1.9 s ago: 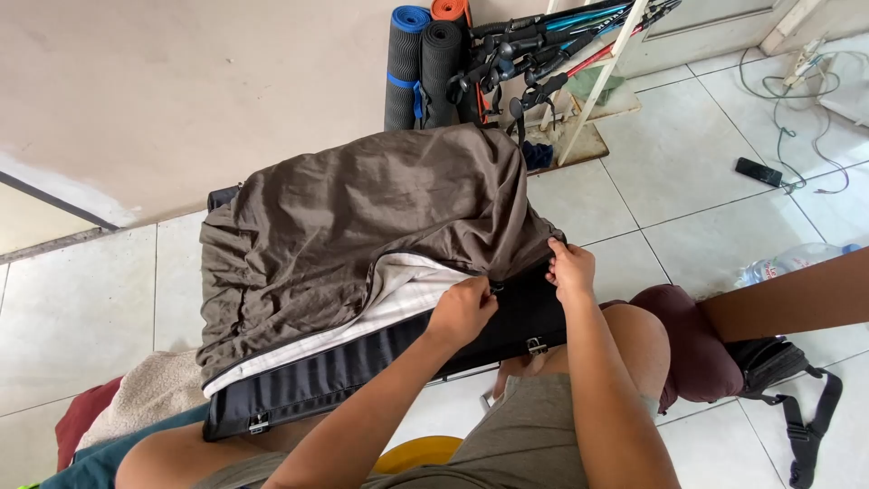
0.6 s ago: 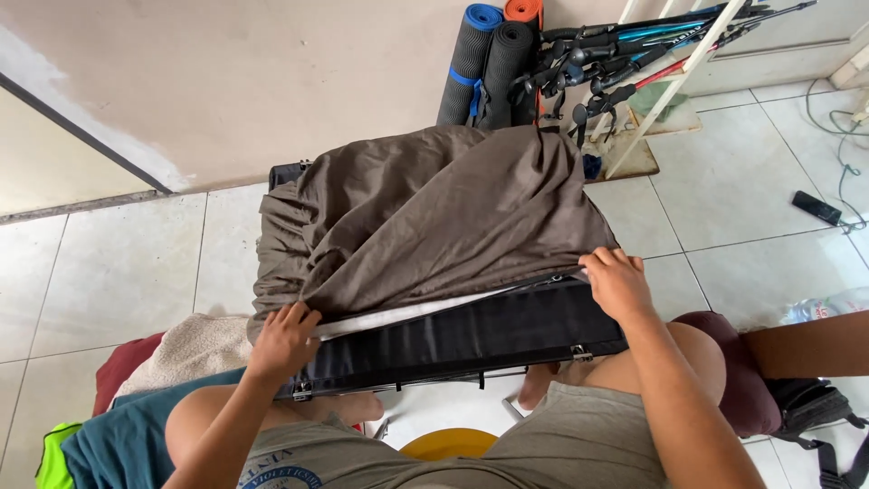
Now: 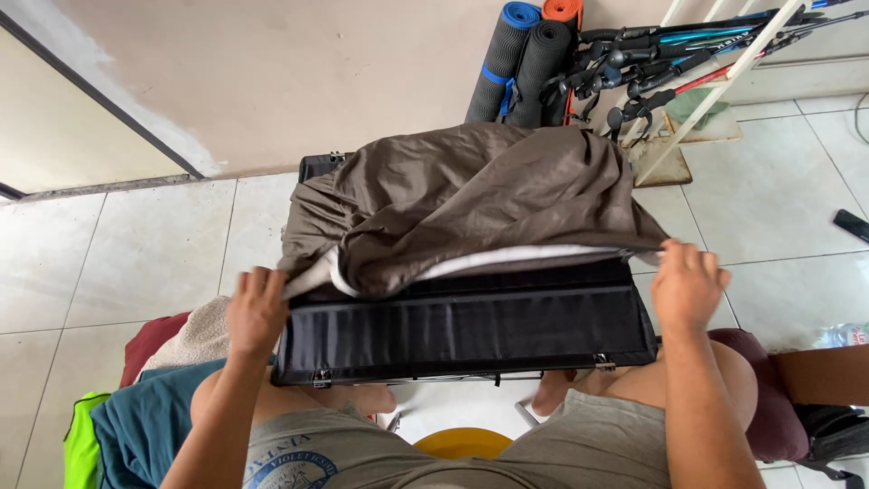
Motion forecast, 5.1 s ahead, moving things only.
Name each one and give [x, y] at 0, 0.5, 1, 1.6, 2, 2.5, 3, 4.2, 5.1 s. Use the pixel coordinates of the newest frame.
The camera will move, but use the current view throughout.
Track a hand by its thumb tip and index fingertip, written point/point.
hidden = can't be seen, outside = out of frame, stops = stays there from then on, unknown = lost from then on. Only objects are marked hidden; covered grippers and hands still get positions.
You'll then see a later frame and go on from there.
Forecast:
brown sleeping bag with white lining: [468, 211] [463, 237] [464, 121] [461, 268] [458, 257] [453, 256] [463, 247] [450, 239] [455, 239]
left hand: [273, 297]/[283, 278] [256, 313]/[262, 295] [111, 128]/[111, 120] [243, 336]/[261, 331] [343, 249]/[335, 191] [335, 210]/[333, 164] [277, 172]/[280, 166] [367, 354]/[368, 340] [378, 313]/[381, 298]
right hand: [676, 272]/[667, 251] [674, 294]/[667, 286] unknown

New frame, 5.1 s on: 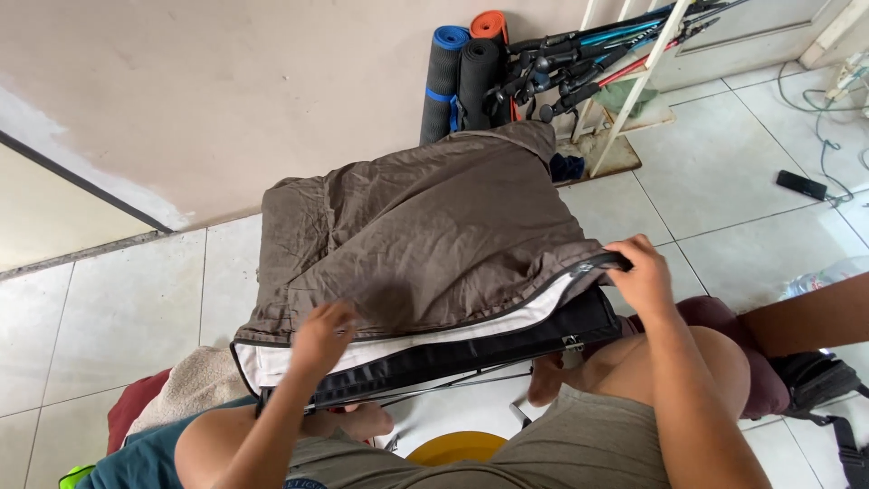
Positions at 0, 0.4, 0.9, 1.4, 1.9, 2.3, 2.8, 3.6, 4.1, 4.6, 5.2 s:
brown sleeping bag with white lining: [421, 251] [411, 254] [410, 253] [415, 245] [414, 245] [411, 247] [412, 234] [407, 235] [406, 237] [405, 229] [417, 245]
left hand: [354, 333]/[354, 318] [548, 280]/[544, 284] [585, 275]/[583, 288] [513, 300]/[512, 314] [505, 295]/[506, 308] [487, 308]/[487, 320] [415, 321]/[414, 334] [376, 323]/[384, 336] [388, 313]/[392, 321] [459, 293]/[457, 299] [393, 337]/[384, 350]
right hand: [610, 266]/[606, 249] [591, 276]/[587, 255] [617, 273]/[602, 252] [609, 276]/[608, 265] [523, 306]/[511, 284] [547, 277]/[538, 265] [609, 242]/[602, 226] [570, 271]/[571, 246] [411, 299]/[394, 291] [515, 265]/[506, 260] [613, 246]/[611, 240]

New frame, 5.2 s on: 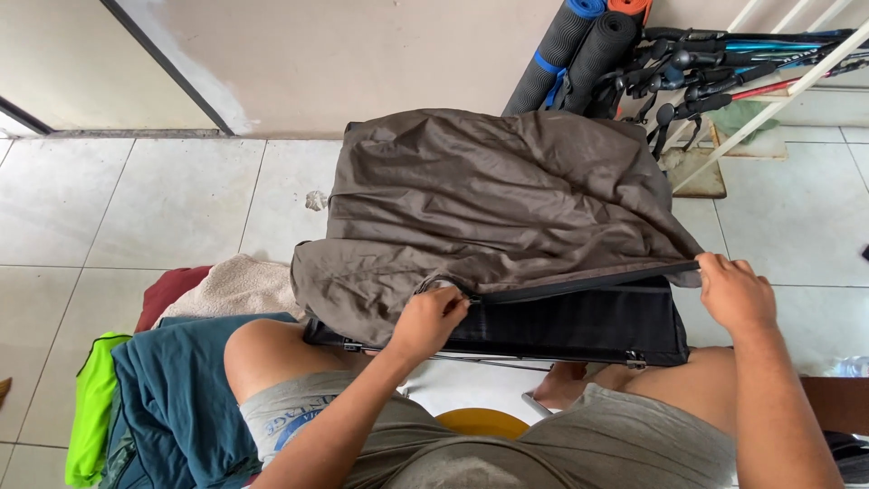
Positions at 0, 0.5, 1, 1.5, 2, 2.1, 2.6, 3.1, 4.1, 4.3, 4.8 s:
left hand: [465, 304]/[453, 314] [453, 292]/[450, 300] [382, 312]/[379, 294] [369, 230]/[373, 216] [345, 215]/[350, 221] [356, 223]/[361, 227] [343, 257]/[322, 249] [323, 216]/[322, 214] [378, 322]/[375, 286] [324, 266]/[331, 269] [341, 288]/[352, 275]
right hand: [707, 275]/[705, 268] [521, 306]/[519, 263] [504, 275]/[496, 269] [603, 256]/[590, 246] [625, 275]/[620, 266] [626, 272]/[623, 264] [609, 286]/[612, 279] [610, 285]/[611, 272] [595, 295]/[601, 271] [623, 279]/[619, 276] [630, 280]/[623, 276]

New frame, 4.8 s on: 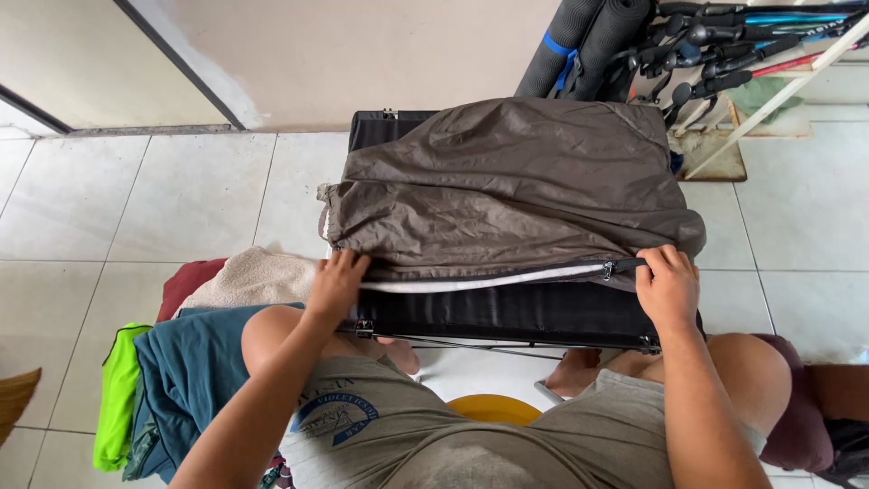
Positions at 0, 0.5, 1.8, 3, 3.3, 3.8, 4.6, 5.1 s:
left hand: [354, 277]/[364, 264] [327, 268]/[330, 257] [344, 263]/[335, 258] [385, 283]/[390, 272] [501, 286]/[503, 282] [599, 275]/[590, 261] [536, 265]/[530, 280] [459, 279]/[456, 294]
right hand: [648, 264]/[640, 260] [660, 269]/[650, 259] [646, 275]/[641, 267] [625, 280]/[626, 261] [606, 273]/[602, 264] [617, 271]/[612, 268] [629, 267]/[624, 264] [632, 266]/[631, 263]

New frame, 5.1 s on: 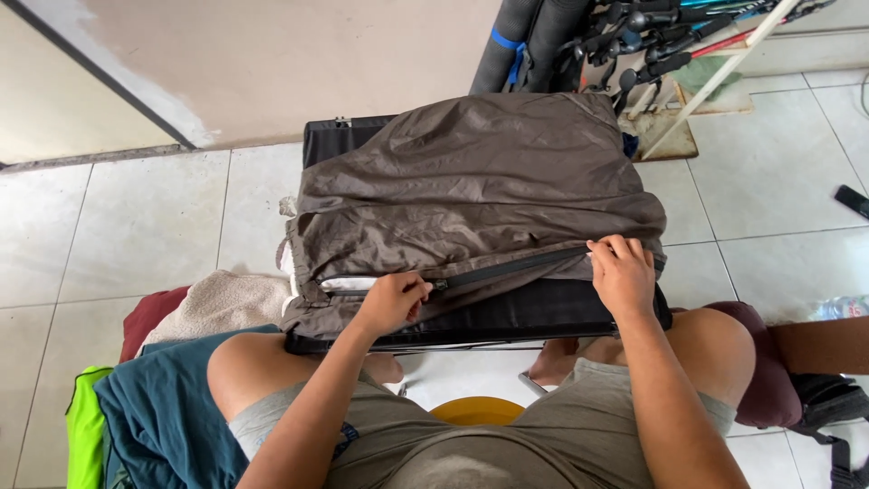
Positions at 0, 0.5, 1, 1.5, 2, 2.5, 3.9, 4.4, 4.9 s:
brown sleeping bag with white lining: [472, 206] [465, 209] [452, 209] [446, 207] [440, 204] stops
left hand: [425, 286]/[424, 301] [428, 286]/[426, 296] [363, 286]/[361, 289] [293, 280]/[297, 290] [298, 265]/[300, 277] [293, 270]/[295, 283] [292, 275]/[295, 285] [348, 293]/[337, 279] [355, 290]/[359, 265]
right hand: [594, 255]/[593, 251] [448, 292]/[437, 274] [453, 271]/[461, 271] [465, 250]/[473, 248] [414, 269]/[399, 239] [317, 293]/[306, 274] [330, 273]/[328, 269] [423, 252]/[418, 244] [568, 195]/[571, 185]

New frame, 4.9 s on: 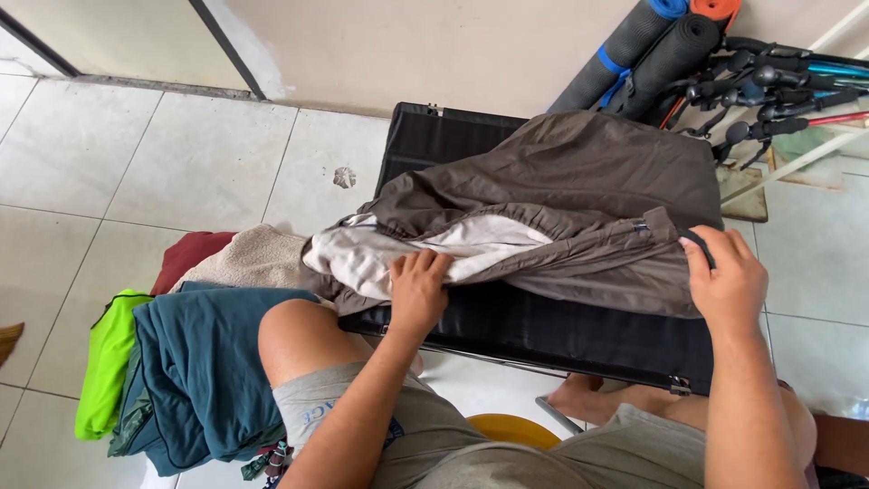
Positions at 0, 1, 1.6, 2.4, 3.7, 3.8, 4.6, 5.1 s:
brown sleeping bag with white lining: [543, 224] [554, 243] [536, 211] [556, 224] [564, 227] [563, 225] [551, 220] [556, 229]
left hand: [436, 286]/[447, 263] [373, 293]/[340, 279] [342, 220]/[329, 169] [393, 310]/[383, 297] [430, 309]/[448, 291] [417, 306]/[425, 295] [369, 201]/[366, 177] [412, 288]/[409, 267]
right hand: [685, 243]/[690, 234] [524, 268]/[533, 223] [560, 224]/[576, 174] [631, 328]/[639, 324] [700, 319]/[700, 303] [710, 325]/[705, 297] [732, 300]/[741, 285] [650, 324]/[667, 281]

